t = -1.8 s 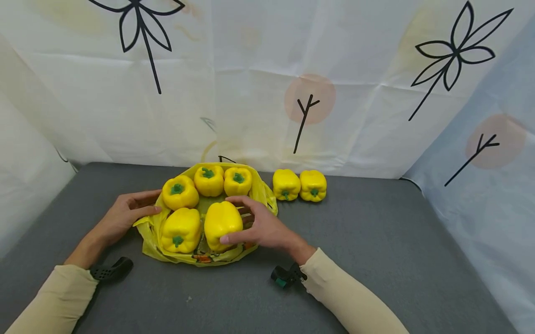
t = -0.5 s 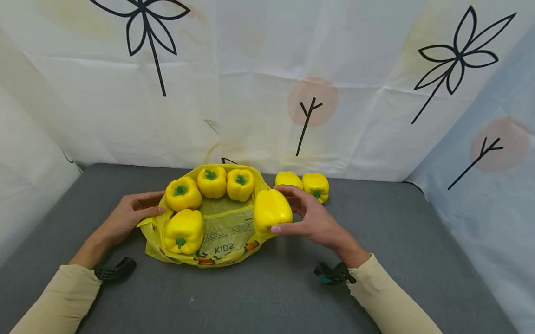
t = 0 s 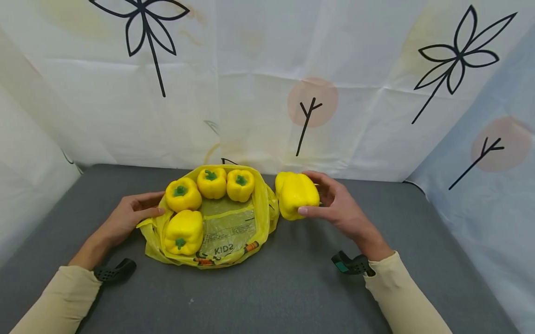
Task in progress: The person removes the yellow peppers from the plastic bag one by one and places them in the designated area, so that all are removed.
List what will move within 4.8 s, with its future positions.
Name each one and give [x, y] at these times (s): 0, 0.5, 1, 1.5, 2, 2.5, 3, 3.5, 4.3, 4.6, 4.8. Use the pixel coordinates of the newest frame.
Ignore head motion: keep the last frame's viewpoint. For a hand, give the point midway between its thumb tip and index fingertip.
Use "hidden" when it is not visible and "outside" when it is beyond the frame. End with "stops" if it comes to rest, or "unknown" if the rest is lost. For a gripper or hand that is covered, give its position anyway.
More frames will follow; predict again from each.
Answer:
yellow bell pepper: [298, 197] [338, 177] [354, 176] [349, 188] [343, 190] stops
right hand: [299, 191] [338, 172] [358, 171] [353, 181] [348, 184] stops

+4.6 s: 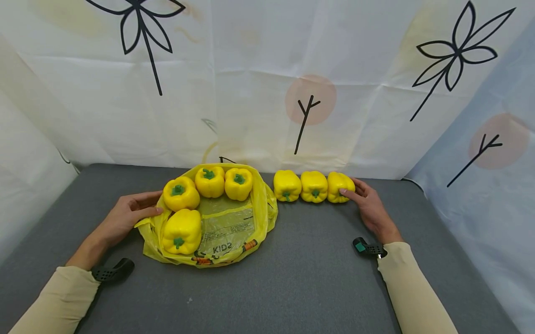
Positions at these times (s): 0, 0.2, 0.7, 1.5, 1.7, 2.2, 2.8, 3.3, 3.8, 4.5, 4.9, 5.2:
right hand: [345, 183] [345, 183] [345, 183] [346, 183] [348, 182] [356, 177] [353, 170] [336, 172] [307, 182] [268, 181] [246, 180] [233, 185]

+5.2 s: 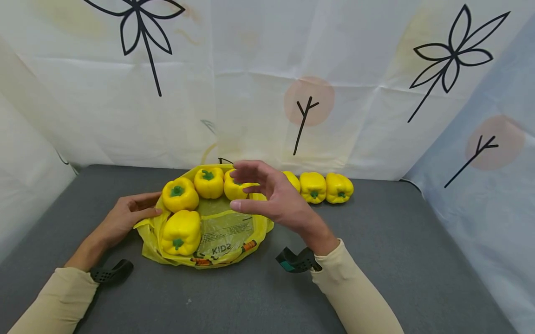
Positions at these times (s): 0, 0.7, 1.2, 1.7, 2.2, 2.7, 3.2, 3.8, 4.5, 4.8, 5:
yellow bell pepper: [181, 233] [181, 233] [181, 233] [181, 233] [181, 232] [182, 232] [182, 234] [186, 231] [195, 221] [212, 218] [227, 216]
right hand: [232, 185] [209, 207] [195, 223] [191, 226] [190, 226] [189, 227] [189, 229] [193, 225] [203, 215] [218, 212] [231, 211]

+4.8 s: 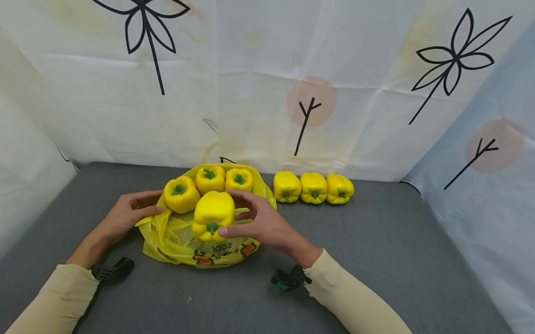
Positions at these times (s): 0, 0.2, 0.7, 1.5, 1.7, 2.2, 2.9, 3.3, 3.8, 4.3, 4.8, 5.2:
yellow bell pepper: [213, 217] [228, 215] [261, 208] [305, 189] [321, 182] [357, 173] [376, 176] [376, 183] [372, 189] [369, 191] stops
right hand: [220, 211] [233, 210] [267, 202] [310, 186] [327, 179] [362, 172] [380, 173] [380, 181] [376, 187] [374, 189] stops

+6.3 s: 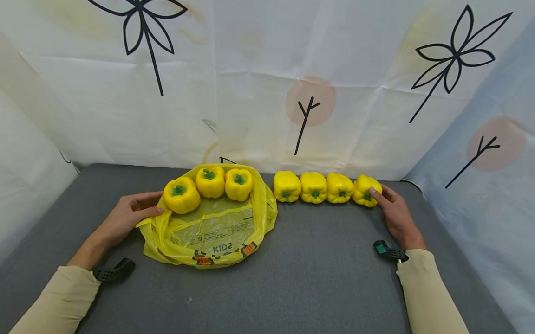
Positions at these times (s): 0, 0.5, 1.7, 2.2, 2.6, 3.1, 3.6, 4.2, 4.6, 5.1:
right hand: [373, 185] [372, 185] [371, 185] [372, 185] [372, 185] [372, 185] [373, 184] [383, 179] [386, 172] [368, 167]

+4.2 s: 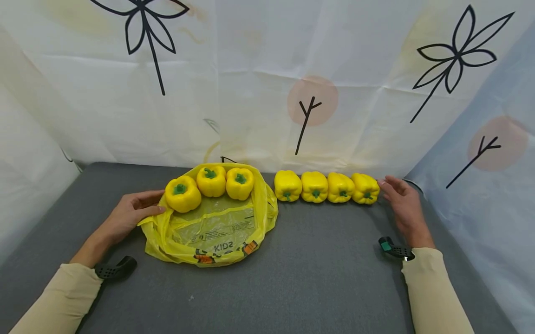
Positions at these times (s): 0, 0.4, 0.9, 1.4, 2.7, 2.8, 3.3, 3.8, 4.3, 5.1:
right hand: [384, 179] [386, 171] [369, 167] [340, 162] [266, 157] [261, 158] [245, 162] [245, 167] [243, 172] [240, 179]

